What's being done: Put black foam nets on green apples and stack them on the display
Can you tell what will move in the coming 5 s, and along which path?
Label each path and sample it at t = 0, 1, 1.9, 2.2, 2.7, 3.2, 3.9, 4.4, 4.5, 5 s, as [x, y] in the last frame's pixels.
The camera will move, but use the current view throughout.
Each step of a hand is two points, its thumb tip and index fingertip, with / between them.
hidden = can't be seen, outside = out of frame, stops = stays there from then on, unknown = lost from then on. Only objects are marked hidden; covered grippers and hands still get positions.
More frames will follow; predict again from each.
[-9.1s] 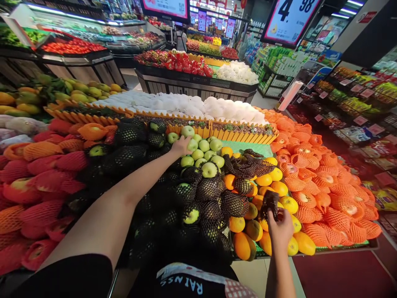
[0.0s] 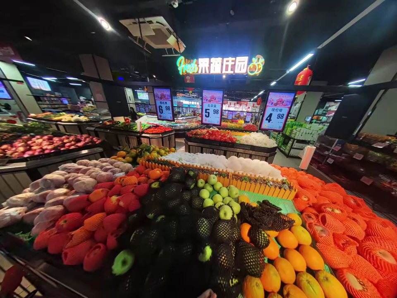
green apple: hidden [192, 293] [197, 200] [201, 207] [199, 205] stops
black foam net: hidden [192, 293] [197, 200] [201, 207] [199, 205] stops
green apple: hidden hidden hidden hidden hidden hidden [217, 216] [217, 233] [218, 235] [219, 236]

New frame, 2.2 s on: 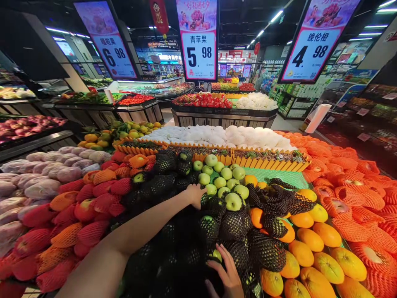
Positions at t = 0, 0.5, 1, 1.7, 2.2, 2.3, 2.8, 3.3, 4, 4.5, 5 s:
green apple: hidden hidden hidden [227, 224] [232, 254] [232, 251] [230, 239] [230, 244] stops
black foam net: hidden hidden hidden hidden hidden hidden hidden [285, 229] [277, 224] outside outside
left hand: [198, 210]/[205, 192] [211, 186]/[207, 182] unknown
right hand: [214, 279]/[208, 263] [216, 276]/[209, 265] [216, 276]/[210, 266] outside outside outside outside [285, 243]/[282, 229] [284, 216]/[283, 215] outside outside

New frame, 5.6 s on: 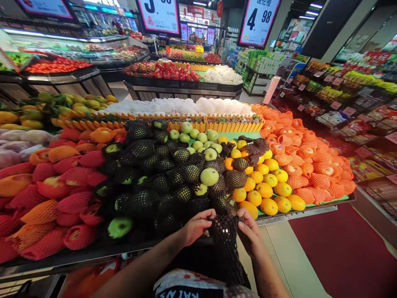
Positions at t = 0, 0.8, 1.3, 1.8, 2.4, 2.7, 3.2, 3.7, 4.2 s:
green apple: [210, 176] [210, 176] [212, 175] [211, 180] [212, 187] [216, 185] [217, 187] [212, 190] [212, 187]
black foam net: [228, 247] [217, 215] [212, 178] [212, 180] [213, 186] [217, 184] [217, 186] [212, 189] [212, 185]
left hand: [212, 224]/[209, 222] [212, 206]/[214, 210] [208, 170]/[205, 173] [205, 173]/[205, 175] [205, 169]/[206, 169] [205, 180]/[206, 173] [213, 196]/[205, 172] [217, 208]/[201, 170] [216, 206]/[198, 167]
right hand: [239, 223]/[238, 222] [221, 211]/[218, 211] [219, 169]/[221, 172] [217, 171]/[221, 175] [226, 178]/[214, 180] [224, 189]/[218, 181] [221, 196]/[219, 179] [218, 200]/[218, 188] [218, 197]/[220, 192]

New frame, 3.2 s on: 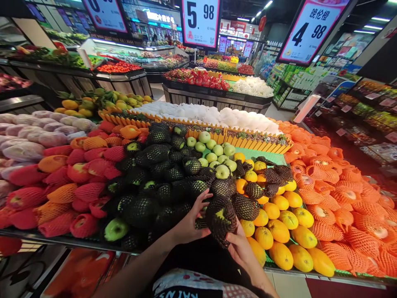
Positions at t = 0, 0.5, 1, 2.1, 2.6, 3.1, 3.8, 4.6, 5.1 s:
green apple: [221, 218] [215, 220] [215, 218] [215, 229] [217, 234] [217, 231] [216, 227] [202, 214] [180, 159]
black foam net: [221, 219] [215, 220] [215, 218] [215, 229] [216, 234] [216, 231] [216, 227] [201, 214] [180, 158]
left hand: [214, 231]/[211, 196] [215, 246]/[208, 193] [214, 250]/[205, 188] [210, 244]/[220, 209] [208, 259]/[218, 210] [209, 216]/[209, 200] [205, 253]/[214, 205] [206, 232]/[202, 197] [180, 160]/[179, 161]
right hand: [223, 236]/[226, 208] [218, 239]/[222, 220] [219, 236]/[223, 227] [220, 246]/[221, 206] [224, 251]/[223, 216] unknown

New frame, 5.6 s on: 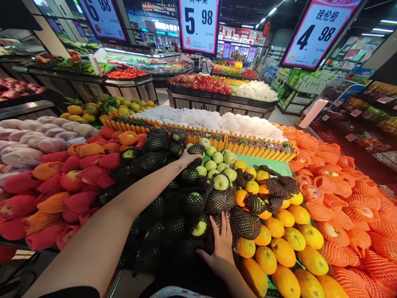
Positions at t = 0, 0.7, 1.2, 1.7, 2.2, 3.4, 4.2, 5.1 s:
green apple: [196, 151] [195, 162] stops
black foam net: [196, 151] [195, 162] stops
green apple: [201, 171] [201, 171] [202, 171] [203, 171] [204, 161] [211, 217] stops
black foam net: hidden hidden hidden hidden hidden [273, 208] [224, 264] [218, 296]
left hand: [203, 157]/[193, 152] [208, 166]/[210, 159] [200, 176]/[207, 170] [204, 176]/[207, 169] [203, 170]/[204, 155] [210, 227]/[211, 204] [215, 262]/[216, 252] [209, 256]/[215, 255]
right hand: [204, 250]/[210, 218] [205, 247]/[210, 219] [205, 247]/[210, 219] [206, 246]/[210, 219] [205, 246]/[210, 218] [261, 210]/[267, 205] outside/[235, 282] [220, 279]/[222, 260]

